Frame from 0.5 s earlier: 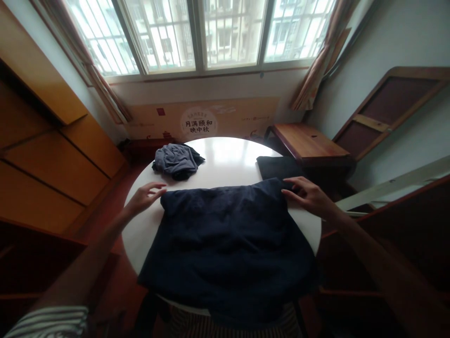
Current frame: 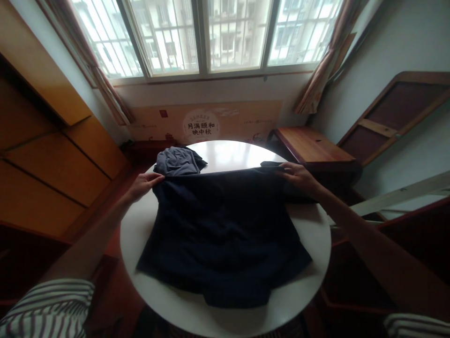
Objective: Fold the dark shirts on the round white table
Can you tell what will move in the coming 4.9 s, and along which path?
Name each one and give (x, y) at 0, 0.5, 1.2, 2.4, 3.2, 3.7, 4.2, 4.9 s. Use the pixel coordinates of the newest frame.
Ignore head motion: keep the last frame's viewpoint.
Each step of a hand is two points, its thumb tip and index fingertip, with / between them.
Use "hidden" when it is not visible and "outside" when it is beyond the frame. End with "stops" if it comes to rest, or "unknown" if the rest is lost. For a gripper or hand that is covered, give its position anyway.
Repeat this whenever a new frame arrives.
navy button-up shirt: (225, 230) (220, 217) (220, 217) (220, 217) (220, 217) (212, 220) (238, 209) (245, 207)
left hand: (167, 179)/(166, 181) (207, 184)/(210, 176) (179, 179)/(177, 168) (223, 178)/(225, 171) (163, 202)/(154, 193) (170, 209)/(172, 192) (266, 203)/(248, 172) (251, 246)/(247, 236)
right hand: (274, 172)/(275, 174) (216, 185)/(215, 175) (215, 188)/(215, 179) (186, 253)/(179, 256) (227, 179)/(231, 171) (214, 189)/(214, 181) (234, 165)/(234, 164) (250, 186)/(253, 168)

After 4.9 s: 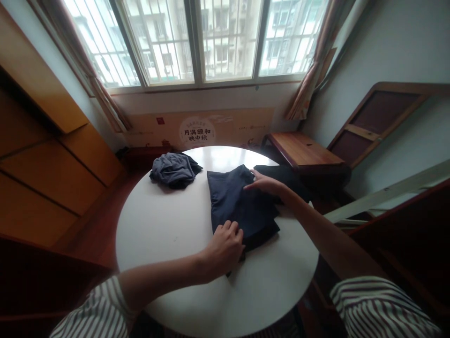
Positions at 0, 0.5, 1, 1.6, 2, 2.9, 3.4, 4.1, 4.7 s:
left hand: (244, 246)/(240, 236) (216, 186)/(216, 190) (215, 172)/(211, 174) (212, 176)/(212, 176) (238, 184)/(239, 176) (216, 179)/(220, 175) (228, 172)/(228, 172) (233, 172)/(235, 173) (230, 172)/(231, 173)
right hand: (243, 188)/(246, 171) (265, 215)/(271, 186) (218, 209)/(212, 197) (219, 260)/(207, 235) (215, 282)/(206, 243) (199, 229)/(197, 211) (253, 207)/(262, 208) (250, 204)/(252, 207) (209, 274)/(197, 256)

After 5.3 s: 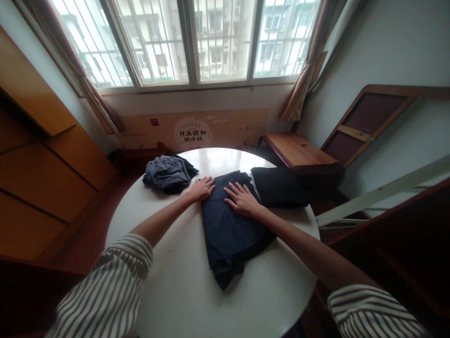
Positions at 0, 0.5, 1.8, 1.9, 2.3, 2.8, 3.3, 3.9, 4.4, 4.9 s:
navy button-up shirt: (233, 223) (233, 223) (233, 223) (233, 223) (233, 223) (237, 225) (238, 228) (236, 226) (245, 236) (231, 241)
left hand: (214, 187)/(215, 180) (235, 193)/(238, 182) (204, 200)/(216, 190) (204, 198)/(216, 188) (205, 185)/(197, 176) unknown
right hand: (225, 201)/(224, 190) (238, 238)/(233, 220) (208, 220)/(209, 203) (207, 225)/(207, 207) (250, 229)/(249, 223) (273, 227)/(274, 236) (259, 199)/(263, 195) (250, 187)/(249, 179) (264, 207)/(244, 192) (269, 239)/(260, 242)

